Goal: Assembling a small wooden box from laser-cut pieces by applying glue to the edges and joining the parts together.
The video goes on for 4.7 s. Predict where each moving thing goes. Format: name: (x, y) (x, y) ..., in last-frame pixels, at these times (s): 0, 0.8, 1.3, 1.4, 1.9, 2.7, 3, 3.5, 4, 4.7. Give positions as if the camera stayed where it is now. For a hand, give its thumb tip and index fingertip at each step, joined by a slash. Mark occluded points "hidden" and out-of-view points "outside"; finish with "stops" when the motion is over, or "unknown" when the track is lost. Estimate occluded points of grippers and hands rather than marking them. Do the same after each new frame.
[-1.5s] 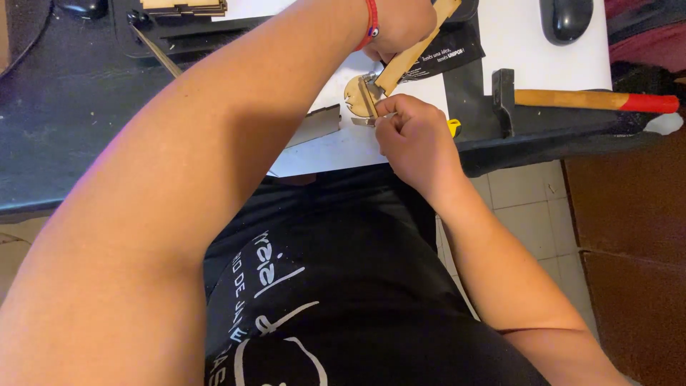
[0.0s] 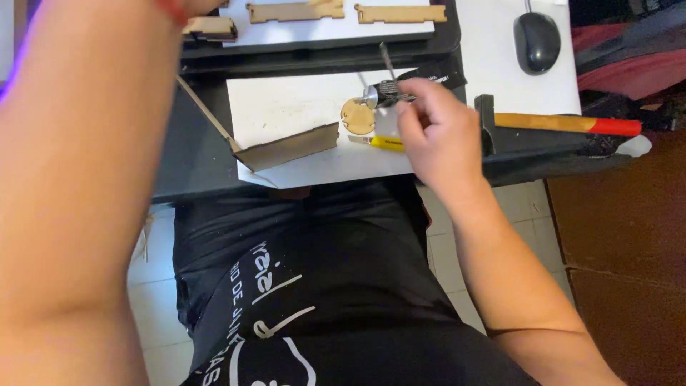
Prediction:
long notched wooden panel with loop: hidden (272, 51) (277, 49) (279, 53) (291, 66) (317, 113) (315, 118) (254, 91) outside (112, 169)
thin wooden glue applicator stick: (390, 71) (368, 153) (356, 166) (358, 157) (401, 137) (415, 23) (430, 7) (420, 68) (402, 109) (382, 122)
left hand: outside/(273, 7) (269, 44)/(260, 62) (277, 44)/(267, 64) (279, 46)/(269, 66) (288, 60)/(271, 77) (311, 110)/(306, 117) (310, 116)/(306, 121) (243, 95)/(227, 88) outside (99, 177)/(94, 169)
right hand: (408, 109)/(400, 90) (396, 157)/(386, 154) (396, 165)/(381, 167) (398, 155)/(383, 158) (436, 133)/(431, 136) (467, 21)/(451, 27) (482, 7)/(468, 12) (450, 76)/(442, 73) (429, 117)/(410, 111) (401, 122)/(391, 117)

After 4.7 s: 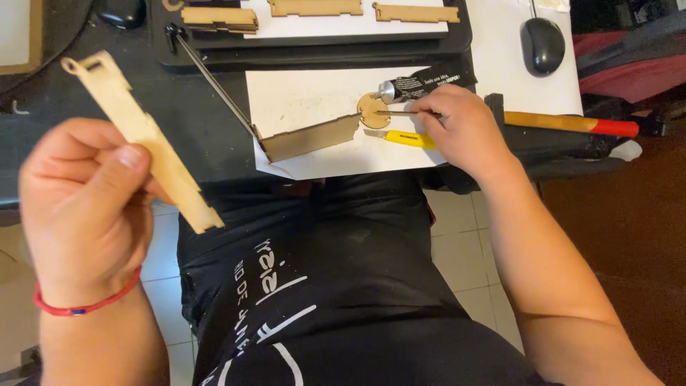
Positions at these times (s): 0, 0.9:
long notched wooden panel with loop: (150, 143) (256, 167)
left hand: (138, 150)/(132, 142) (249, 176)/(239, 173)

